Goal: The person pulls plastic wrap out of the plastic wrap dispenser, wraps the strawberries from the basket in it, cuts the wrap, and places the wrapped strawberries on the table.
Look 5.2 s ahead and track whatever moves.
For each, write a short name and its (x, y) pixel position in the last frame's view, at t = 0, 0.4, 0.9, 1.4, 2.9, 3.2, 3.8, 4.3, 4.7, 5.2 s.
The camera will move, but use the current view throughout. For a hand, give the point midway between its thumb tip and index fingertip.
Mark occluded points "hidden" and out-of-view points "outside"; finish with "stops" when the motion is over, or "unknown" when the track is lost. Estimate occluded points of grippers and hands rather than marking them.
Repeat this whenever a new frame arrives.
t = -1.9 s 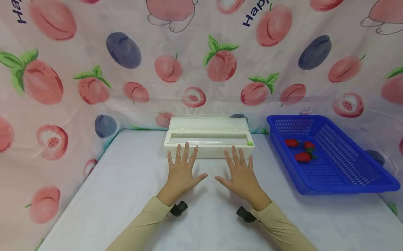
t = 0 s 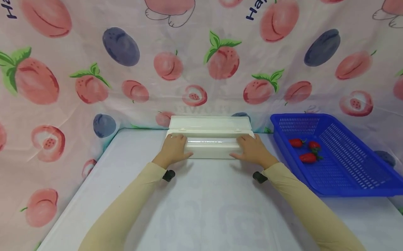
clear plastic wrap: (211, 141) (211, 141) (210, 140) (209, 140) (210, 138) (210, 137) (210, 136) (211, 135) stops
left hand: (190, 147) (190, 144) (191, 139) (187, 137) (178, 136) (178, 136) (176, 131) (174, 128) (173, 125) (172, 124)
right hand: (235, 148) (233, 142) (233, 141) (225, 139) (245, 135) (247, 133) (250, 130) (250, 126) (250, 124) (251, 123)

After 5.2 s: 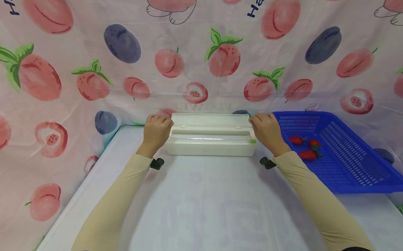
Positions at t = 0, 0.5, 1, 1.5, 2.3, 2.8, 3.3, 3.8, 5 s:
clear plastic wrap: (211, 130) (211, 129) (211, 127) (212, 127) (211, 130) (212, 143) (212, 162) (210, 167) (210, 167)
left hand: (173, 122) (171, 119) (170, 117) (169, 114) (165, 121) (166, 147) (170, 176) (168, 177) (175, 182)
right hand: (252, 120) (253, 117) (255, 113) (257, 111) (260, 117) (262, 146) (257, 177) (253, 185) (249, 187)

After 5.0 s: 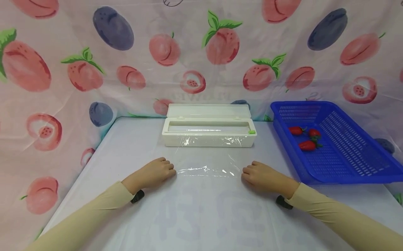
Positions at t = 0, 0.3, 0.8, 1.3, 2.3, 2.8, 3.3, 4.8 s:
red strawberry: (309, 146) (309, 146) (309, 146) (309, 146) (308, 145) (309, 145) (309, 143) (304, 115)
left hand: (172, 175) (173, 154) (167, 131) stops
right hand: (248, 179) (252, 165) (302, 119) (321, 121) (308, 144) (308, 147) (308, 146) (306, 119)

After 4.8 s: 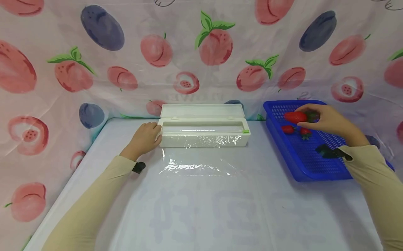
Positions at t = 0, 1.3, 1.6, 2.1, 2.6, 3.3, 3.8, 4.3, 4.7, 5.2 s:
red strawberry: (297, 117) (224, 146) (215, 150) (206, 158) (205, 162) (207, 163) (207, 162) stops
left hand: (161, 134) (161, 132) (161, 132) (161, 132) (196, 154) (201, 162) (202, 161) (204, 161) stops
right hand: (297, 120) (226, 147) (217, 151) (208, 158) (207, 162) (208, 163) (209, 162) (212, 161) (227, 166) (231, 173)

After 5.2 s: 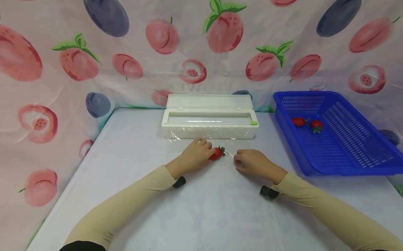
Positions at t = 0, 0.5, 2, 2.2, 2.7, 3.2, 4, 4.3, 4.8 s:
left hand: (213, 155) (216, 157) (208, 157) (197, 160) (190, 160) (189, 153) (188, 151) (188, 148) (187, 148)
right hand: (238, 166) (240, 161) (243, 161) (239, 162) (241, 162) (243, 158) (235, 160) (236, 155) (227, 153)

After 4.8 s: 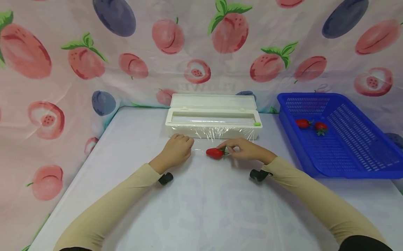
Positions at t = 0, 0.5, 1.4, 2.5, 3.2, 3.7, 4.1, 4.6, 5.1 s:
clear plastic wrap: (211, 145) (214, 146) (216, 143) (216, 139) (210, 138) (212, 137) (214, 135) stops
red strawberry: (215, 153) (216, 155) (218, 151) (215, 147) (214, 145) (215, 144) (217, 141) (217, 137) (218, 138)
left hand: (191, 147) (210, 154) (211, 151) (212, 144) (204, 136) (212, 139) (215, 142) (215, 138) (214, 137)
right hand: (230, 153) (230, 153) (237, 149) (222, 149) (218, 143) (218, 144) (219, 141) (222, 138) (225, 139)

